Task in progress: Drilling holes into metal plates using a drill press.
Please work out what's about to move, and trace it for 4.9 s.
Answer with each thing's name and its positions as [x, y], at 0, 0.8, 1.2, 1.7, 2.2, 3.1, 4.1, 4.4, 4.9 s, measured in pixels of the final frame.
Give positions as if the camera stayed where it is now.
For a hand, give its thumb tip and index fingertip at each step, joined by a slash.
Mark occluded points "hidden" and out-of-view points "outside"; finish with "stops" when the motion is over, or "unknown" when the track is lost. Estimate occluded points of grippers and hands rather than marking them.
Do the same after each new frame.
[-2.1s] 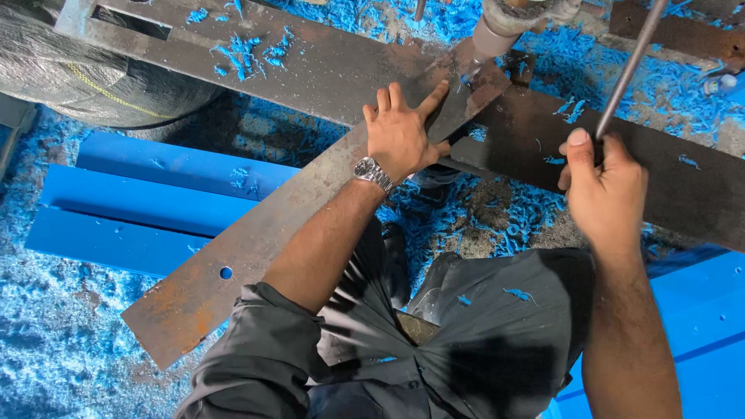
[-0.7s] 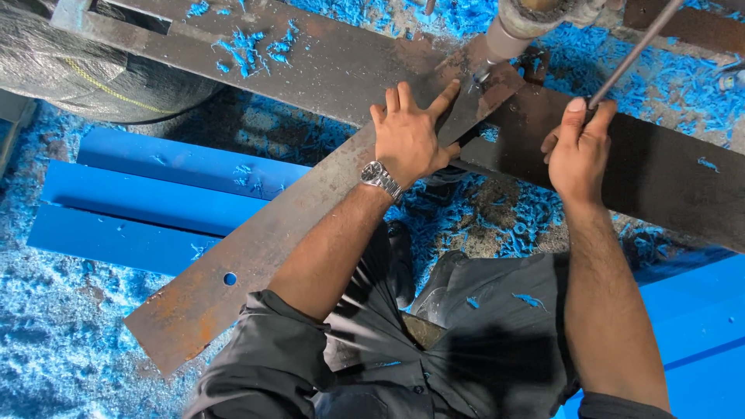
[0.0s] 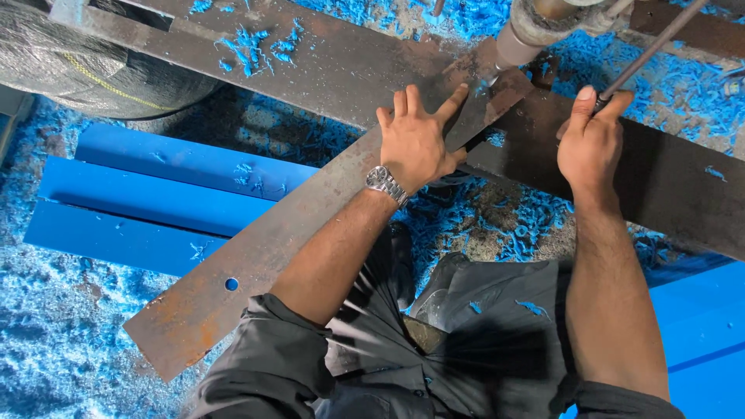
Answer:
rusty metal template plate with blue plastic strip: [322, 209] [323, 208] [322, 211] [321, 209] [325, 209] [317, 227] [311, 229] stops
spoked drill press feed handle: [652, 50] [648, 39] [656, 21] [647, 7] [647, 2] [692, 65] [688, 16] [685, 26] [696, 30]
left hand: [463, 158]/[464, 83] [461, 158]/[461, 83] [459, 159]/[458, 85] [454, 158]/[453, 84] [454, 156]/[450, 81] [453, 166]/[448, 94] [448, 165]/[444, 96] [448, 172]/[445, 101] [452, 167]/[448, 98]
right hand: [584, 89]/[607, 93] [590, 75]/[626, 68] [595, 57]/[647, 43] [612, 51]/[664, 17] [588, 8]/outside [694, 41]/[671, 48] [659, 33]/[639, 60] [659, 38]/[638, 69] [666, 49]/[641, 71]

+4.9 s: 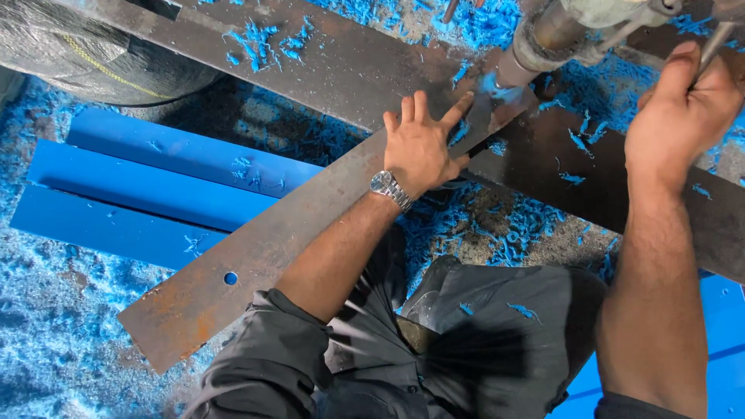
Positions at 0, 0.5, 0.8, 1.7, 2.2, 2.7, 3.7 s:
rusty metal template plate with blue plastic strip: [321, 209] [324, 215] [325, 216] [332, 217] [335, 218] [330, 220] [332, 235]
spoked drill press feed handle: [714, 44] [715, 47] [710, 49] [705, 52] [696, 50] [704, 45] [712, 27]
left hand: [465, 161]/[469, 93] [467, 166]/[471, 93] [466, 168]/[470, 95] [469, 172]/[470, 104] [472, 172]/[476, 100] [472, 173]/[476, 101] [481, 198]/[494, 132]
right hand: [683, 60]/[656, 80] [688, 54]/[660, 85] [685, 55]/[662, 78] [690, 52]/[664, 73] [691, 40]/[667, 55] [671, 41]/[674, 44] outside

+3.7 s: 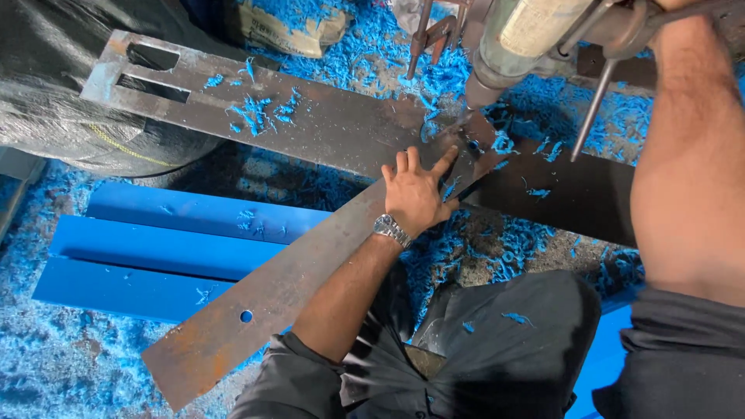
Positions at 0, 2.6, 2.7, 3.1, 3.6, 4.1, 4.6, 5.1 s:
rusty metal template plate with blue plastic strip: [322, 254] [260, 61] [266, 45] [415, 158] [500, 251] [390, 241] [375, 214] [377, 209]
spoked drill press feed handle: [626, 41] hidden hidden hidden outside stops
left hand: [454, 205]/[455, 146] [157, 52]/[182, 20] [204, 43]/outside [379, 233]/[355, 215] [379, 292]/[356, 251] [309, 261]/[292, 258] [298, 232]/[283, 232] [303, 223]/[279, 225]

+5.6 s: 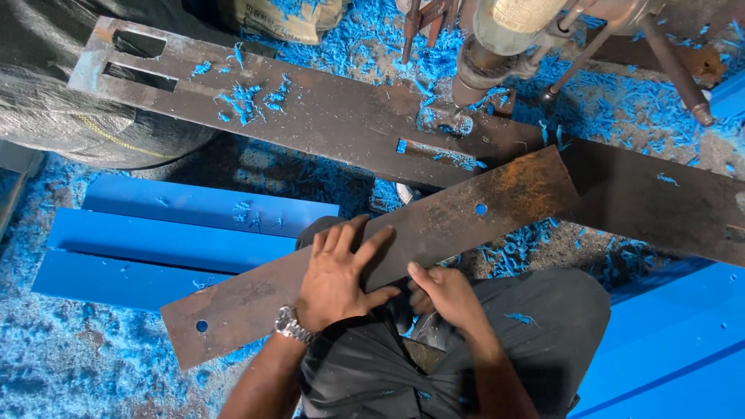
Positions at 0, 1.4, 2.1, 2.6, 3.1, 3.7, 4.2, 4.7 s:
rusty metal template plate with blue plastic strip: [372, 254] [378, 249] [384, 210] [366, 190] [357, 191] [351, 192] [359, 183] [359, 180]
spoked drill press feed handle: [638, 21] [638, 21] [668, 56] [653, 44] [636, 70] [641, 93] [652, 101] [632, 94]
left hand: [394, 291]/[387, 227] [405, 281]/[416, 222] [418, 240]/[431, 182] [405, 204]/[409, 145] [394, 205]/[400, 147] [388, 203]/[393, 145] [440, 168]/[436, 109] [440, 167]/[437, 109]
right hand: [418, 265]/[418, 288] [550, 94]/[599, 72] [717, 145]/[688, 151] [721, 137]/[690, 131] [663, 140]/[656, 145] [636, 148]/[660, 141] [602, 163]/[621, 153] [574, 166]/[567, 171]

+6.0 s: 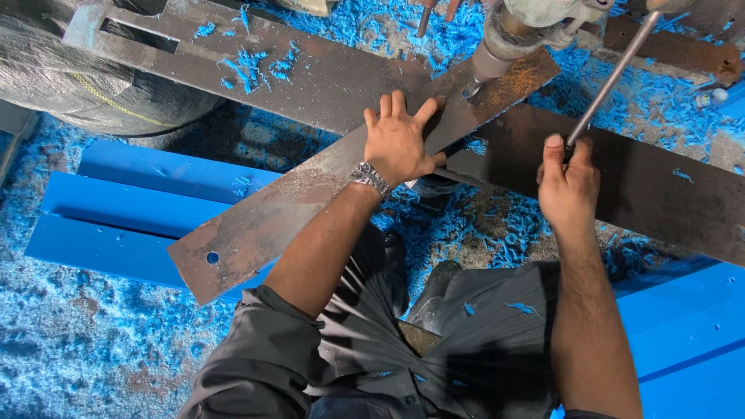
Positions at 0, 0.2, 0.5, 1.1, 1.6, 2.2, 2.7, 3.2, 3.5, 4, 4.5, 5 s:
spoked drill press feed handle: [613, 74] [611, 74] [610, 69] [608, 59] [613, 43] [622, 29] [627, 22] [672, 63] [664, 68] [662, 44] [650, 43] [639, 41]
right hand: [551, 137]/[558, 150] [549, 132]/[563, 142] [545, 123]/[558, 132] [548, 113]/[579, 108] [551, 79]/[582, 77] [572, 63]/[595, 66] [572, 51]/[580, 47] outside [615, 32]/[600, 57] [636, 50]/[621, 80] [628, 42]/[616, 82] [622, 45]/[608, 83]

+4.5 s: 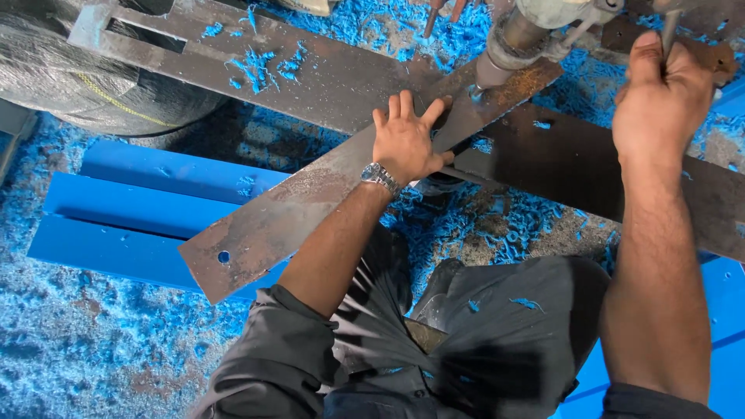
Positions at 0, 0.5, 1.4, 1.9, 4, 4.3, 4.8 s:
rusty metal template plate with blue plastic strip: [368, 172] [368, 172] [365, 173] [365, 172] [368, 180] [381, 204] [390, 305]
spoked drill press feed handle: [669, 33] [657, 31] [655, 38] [654, 37] hidden outside outside
left hand: [448, 158]/[443, 98] [448, 157]/[443, 98] [445, 161]/[442, 99] [447, 159]/[443, 95] [446, 183]/[456, 125] [455, 218]/[471, 160] [455, 336]/[487, 285]
right hand: [646, 32]/[632, 72] [639, 35]/[623, 73] [634, 44]/[618, 61] [629, 49]/[617, 56] unknown

